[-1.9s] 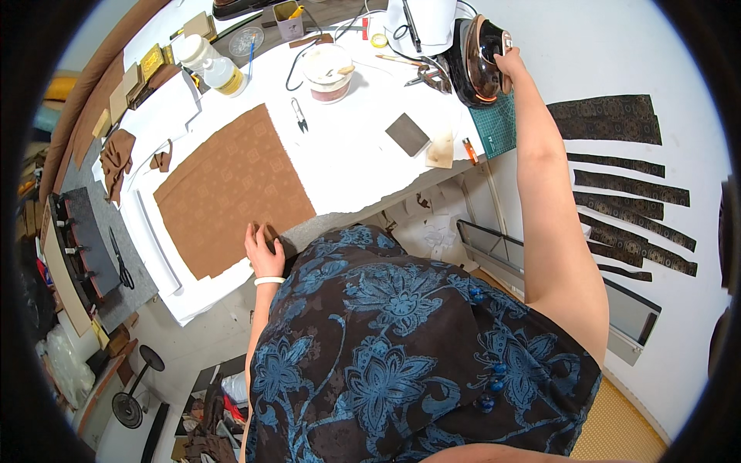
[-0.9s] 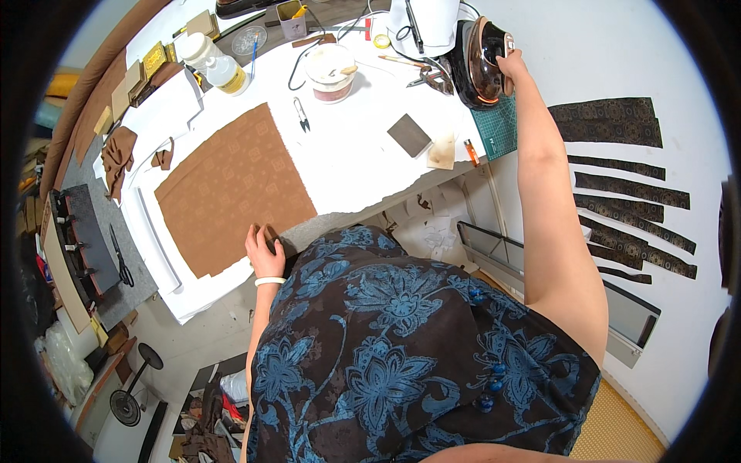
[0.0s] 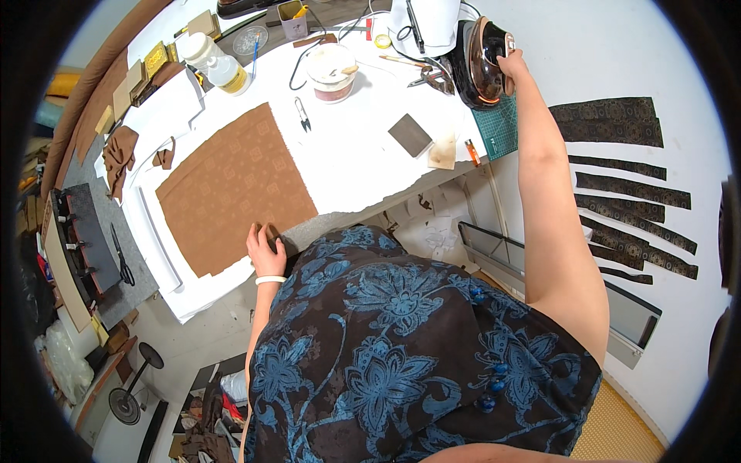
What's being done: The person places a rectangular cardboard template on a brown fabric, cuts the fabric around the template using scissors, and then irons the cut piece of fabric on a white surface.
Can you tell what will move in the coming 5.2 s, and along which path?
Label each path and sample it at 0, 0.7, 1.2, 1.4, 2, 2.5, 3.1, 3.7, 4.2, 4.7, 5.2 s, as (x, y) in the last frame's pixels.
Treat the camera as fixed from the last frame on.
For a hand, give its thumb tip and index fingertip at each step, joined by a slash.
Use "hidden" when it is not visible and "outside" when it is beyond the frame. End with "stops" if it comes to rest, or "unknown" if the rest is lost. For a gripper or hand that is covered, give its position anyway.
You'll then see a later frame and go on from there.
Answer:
black and copper cordless iron: (491, 60) (490, 60) (491, 60) (492, 60) (493, 60) (514, 57) (293, 181) (272, 195) (261, 184) (240, 156) (230, 143)

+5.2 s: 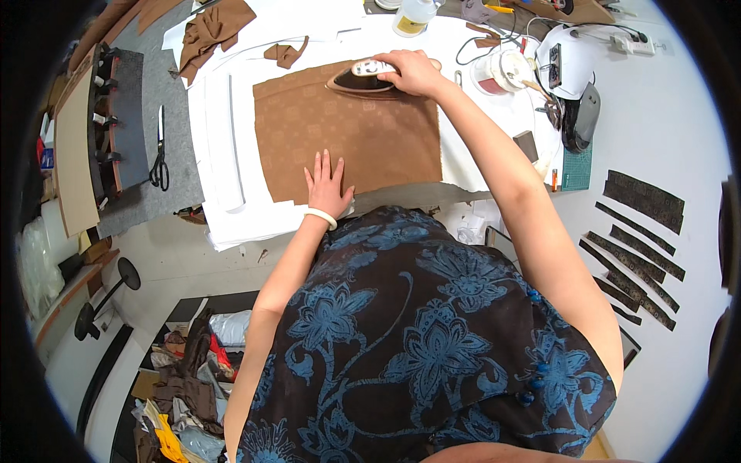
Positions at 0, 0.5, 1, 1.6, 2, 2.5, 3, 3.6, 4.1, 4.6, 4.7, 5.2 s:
black and copper cordless iron: (377, 76) (356, 77) (320, 78) (298, 109) (285, 116) (281, 119) (281, 140) (288, 179) (301, 181) (336, 174) (328, 176) (359, 159)
left hand: (351, 189)/(341, 160) (344, 187)/(331, 159) (334, 190)/(318, 165) (316, 194)/(302, 177) (303, 197)/(292, 183) (293, 201)/(284, 188) (286, 209)/(278, 199) (267, 205)/(260, 194) (274, 200)/(270, 188) (302, 203)/(295, 179) (299, 204)/(293, 180) (303, 204)/(301, 181)
right hand: (381, 76)/(376, 60) (354, 79)/(348, 62) (314, 78)/(310, 62) (273, 98)/(289, 88) (263, 104)/(285, 101) (260, 105)/(287, 102) (258, 128)/(285, 123) (270, 177)/(292, 171) (284, 183)/(305, 170) (329, 175)/(339, 153) (318, 184)/(321, 160) (358, 168)/(366, 146)

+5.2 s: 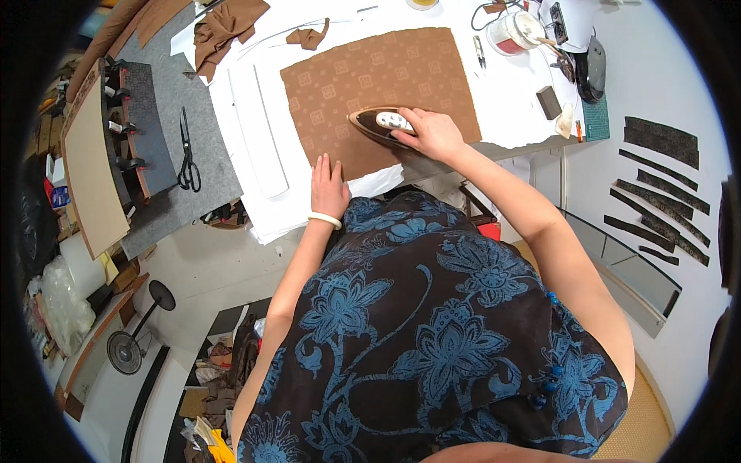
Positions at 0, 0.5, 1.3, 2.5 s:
black and copper cordless iron: (396, 127) (379, 79) (364, 56) (416, 34)
left hand: (343, 185)/(338, 162) (364, 195)/(362, 166) (363, 193)/(360, 170) (370, 183)/(368, 159)
right hand: (397, 136)/(401, 115) (377, 85)/(385, 67) (360, 59)/(365, 42) (414, 31)/(421, 18)

